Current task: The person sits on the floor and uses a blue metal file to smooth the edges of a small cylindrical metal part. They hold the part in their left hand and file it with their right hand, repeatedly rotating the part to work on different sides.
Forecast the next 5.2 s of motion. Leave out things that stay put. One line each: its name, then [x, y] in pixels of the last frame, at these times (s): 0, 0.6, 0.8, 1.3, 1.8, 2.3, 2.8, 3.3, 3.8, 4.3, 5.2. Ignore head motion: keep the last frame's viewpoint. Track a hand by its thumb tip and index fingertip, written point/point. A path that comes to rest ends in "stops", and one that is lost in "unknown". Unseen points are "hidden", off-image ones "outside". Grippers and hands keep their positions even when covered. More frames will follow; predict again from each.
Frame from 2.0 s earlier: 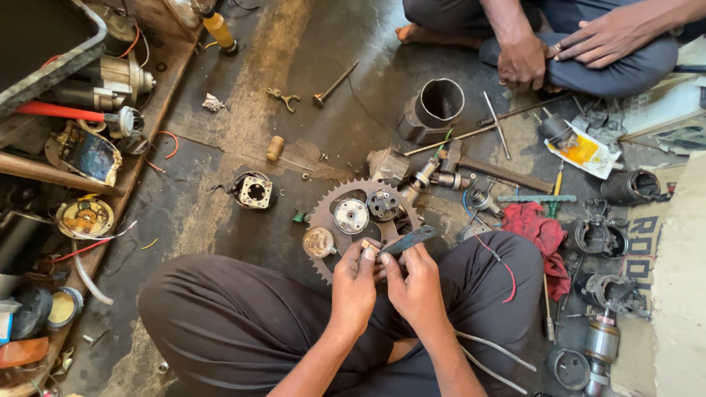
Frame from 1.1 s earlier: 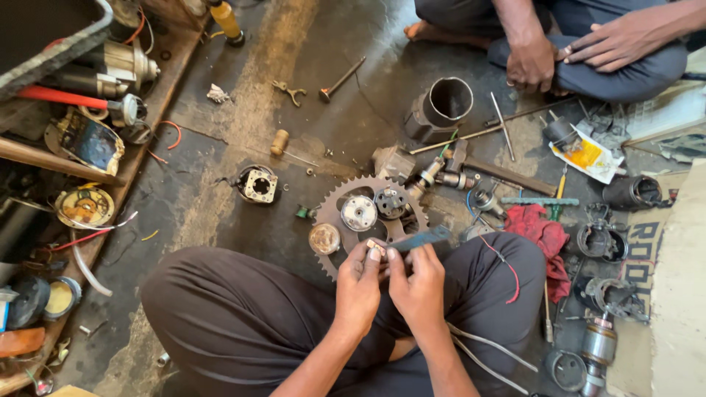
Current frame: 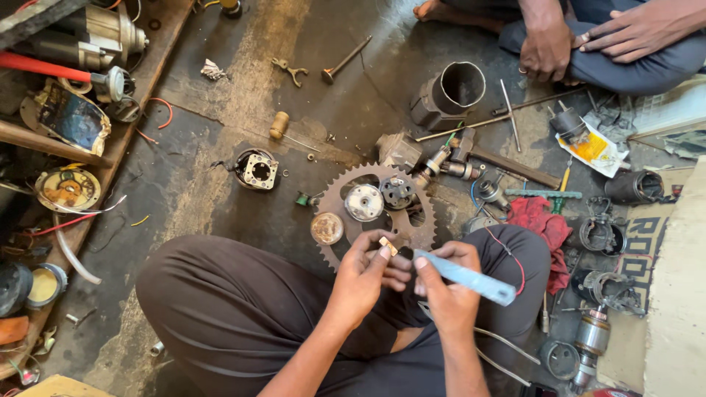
blue flat metal file blade: [463, 276] [452, 270] [453, 271] [432, 272] [433, 253] [429, 256] [424, 254] stops
small copper-coloured metal part: [387, 246] [373, 245] stops
left hand: [386, 245]/[392, 235] [374, 253]/[368, 240] [370, 256]/[363, 240] [373, 252]/[368, 236] [379, 256]/[377, 242] [378, 257]/[376, 240] [374, 255]/[375, 235] stops
right hand: [423, 260]/[440, 250] [421, 253]/[427, 241] [422, 254]/[427, 243] [398, 261]/[403, 244] [402, 249]/[401, 236] [399, 250]/[397, 246] stops

